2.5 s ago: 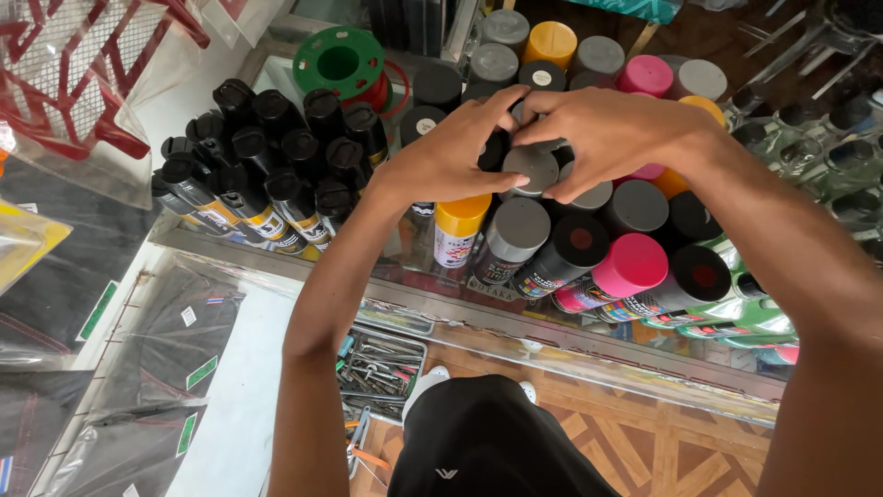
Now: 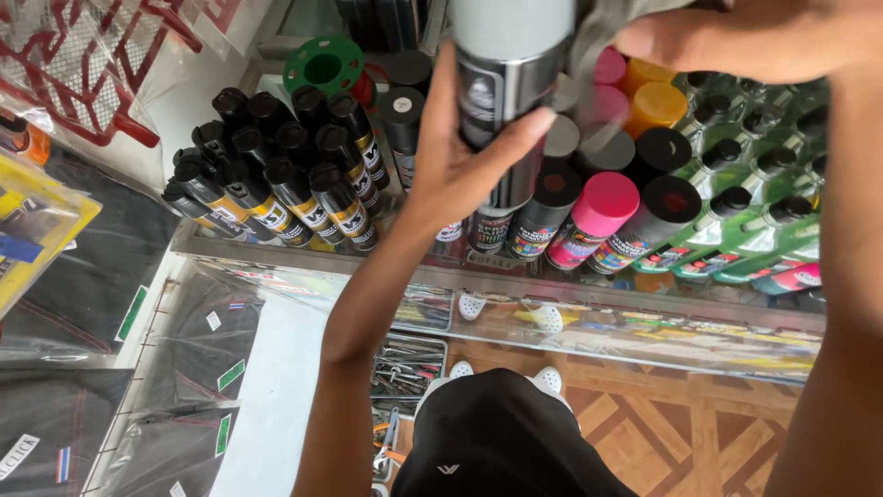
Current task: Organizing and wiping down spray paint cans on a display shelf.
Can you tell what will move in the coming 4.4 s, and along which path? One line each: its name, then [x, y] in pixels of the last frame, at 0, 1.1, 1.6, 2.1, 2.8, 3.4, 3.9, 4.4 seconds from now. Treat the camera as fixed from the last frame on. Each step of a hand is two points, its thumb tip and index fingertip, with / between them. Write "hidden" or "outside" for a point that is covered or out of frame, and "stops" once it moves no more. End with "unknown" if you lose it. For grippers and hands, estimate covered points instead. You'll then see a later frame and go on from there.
black spray paint can with grey cap: [508, 86] [636, 435] [641, 442] [634, 441] [512, 365] [479, 360] [496, 373] [542, 396]
dark grey wiping cloth: [602, 48] [705, 462] [705, 464] [677, 433] [542, 388] [519, 404] [499, 418] [570, 398]
left hand: [546, 126]/[494, 29] [618, 420]/[612, 389] [636, 443]/[613, 400] [640, 446]/[608, 396] [494, 361]/[494, 330] [470, 354]/[469, 329] [489, 376]/[483, 339] [538, 399]/[532, 357]
right hand: [649, 46]/[656, 51] [668, 457]/[695, 434] [684, 461]/[680, 443] [672, 425]/[659, 396] [505, 483]/[508, 407] [480, 478]/[480, 407] [484, 456]/[494, 385] [527, 466]/[551, 387]

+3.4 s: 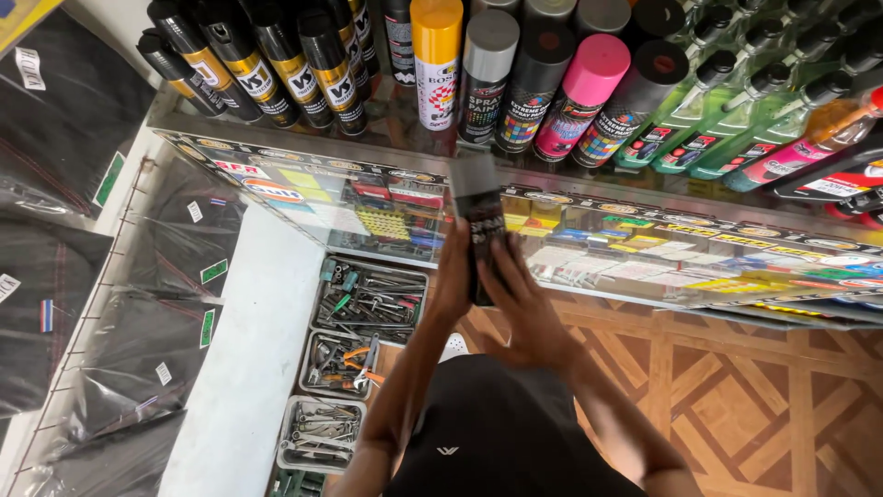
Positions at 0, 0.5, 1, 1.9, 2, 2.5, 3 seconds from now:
black spray paint can with grey cap: [481, 228] [497, 241] [538, 261] [535, 232] [570, 238] [636, 248] [619, 245]
dark grey wiping cloth: [517, 264] [498, 276] [567, 252] [569, 298] [605, 269] [667, 277] [672, 313]
left hand: [475, 218]/[471, 209] [489, 247]/[484, 218] [533, 269]/[530, 235] [550, 244]/[538, 223] [580, 244]/[563, 221] [624, 243]/[611, 224] [632, 250]/[621, 240]
right hand: [474, 331]/[481, 264] [480, 312]/[497, 242] [521, 315]/[551, 240] [570, 363]/[560, 297] [594, 338]/[596, 261] [648, 342]/[658, 267] [683, 380]/[654, 314]

